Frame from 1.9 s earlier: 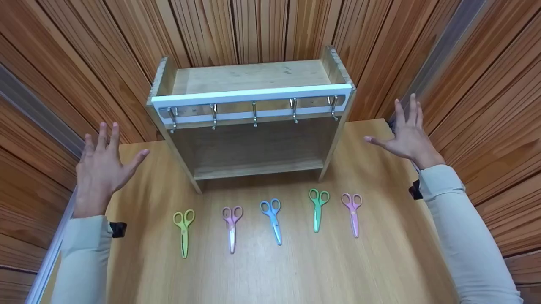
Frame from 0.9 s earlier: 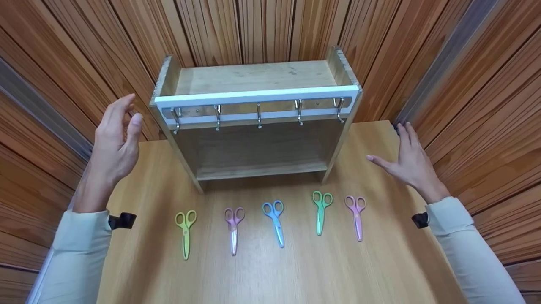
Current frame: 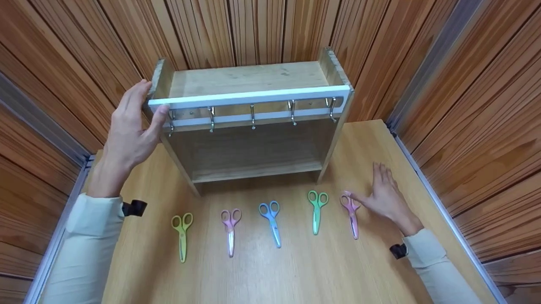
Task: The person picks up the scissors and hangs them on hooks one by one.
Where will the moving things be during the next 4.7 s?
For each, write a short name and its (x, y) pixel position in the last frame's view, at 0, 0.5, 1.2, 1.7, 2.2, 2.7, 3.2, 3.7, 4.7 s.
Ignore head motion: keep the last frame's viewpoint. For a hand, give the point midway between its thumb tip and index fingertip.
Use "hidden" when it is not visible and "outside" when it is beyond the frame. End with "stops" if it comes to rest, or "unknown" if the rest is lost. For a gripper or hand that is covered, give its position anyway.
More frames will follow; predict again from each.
pink scissors: (352, 213) (352, 213) (352, 213) (351, 209) (352, 210) (354, 197) (342, 191) (329, 178) (330, 150)
right hand: (367, 178) (354, 202) (356, 206) (361, 208) (364, 208) (353, 201) (336, 192) (324, 182) (323, 152)

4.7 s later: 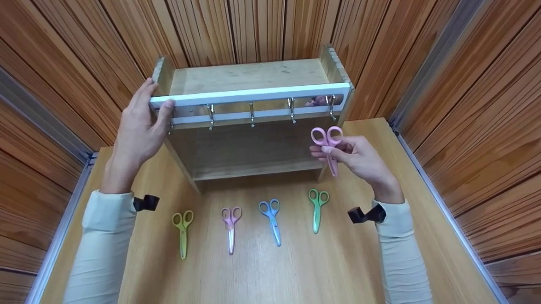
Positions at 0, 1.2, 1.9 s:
pink scissors: (329, 148) (323, 133) (324, 133)
right hand: (323, 150) (317, 133) (321, 134)

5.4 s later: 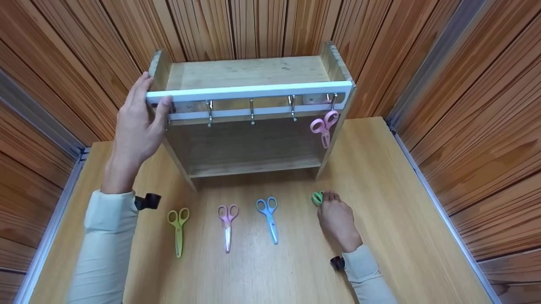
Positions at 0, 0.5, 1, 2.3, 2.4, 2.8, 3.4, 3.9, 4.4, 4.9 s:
green scissors: (322, 206) (327, 201) (315, 200) (295, 163) (293, 162) (293, 150) (287, 139) (287, 136) stops
right hand: (330, 201) (326, 205) (312, 202) (287, 163) (286, 161) (286, 150) (280, 139) (281, 132) (285, 137) (297, 150)

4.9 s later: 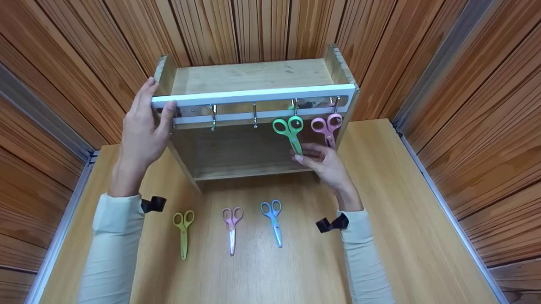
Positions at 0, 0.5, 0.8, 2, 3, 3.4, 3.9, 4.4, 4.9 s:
blue scissors: (274, 220) (274, 220) (274, 220) (274, 220) (274, 216) (268, 211) (266, 199) (263, 180) (258, 163)
right hand: (300, 153) (308, 168) (301, 183) (278, 212) (275, 219) (261, 212) (259, 196) (256, 178) (250, 161)

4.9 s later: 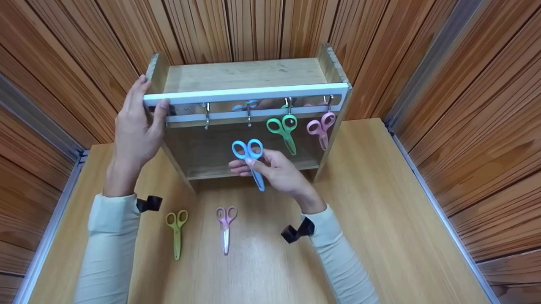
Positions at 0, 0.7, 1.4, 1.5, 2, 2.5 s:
blue scissors: (252, 162) (247, 143) (249, 140) stops
left hand: (163, 91) (163, 90) (163, 91) (163, 91) (152, 104) (155, 154)
right hand: (244, 160) (240, 142) (248, 144) (251, 146) (268, 154) (293, 149)

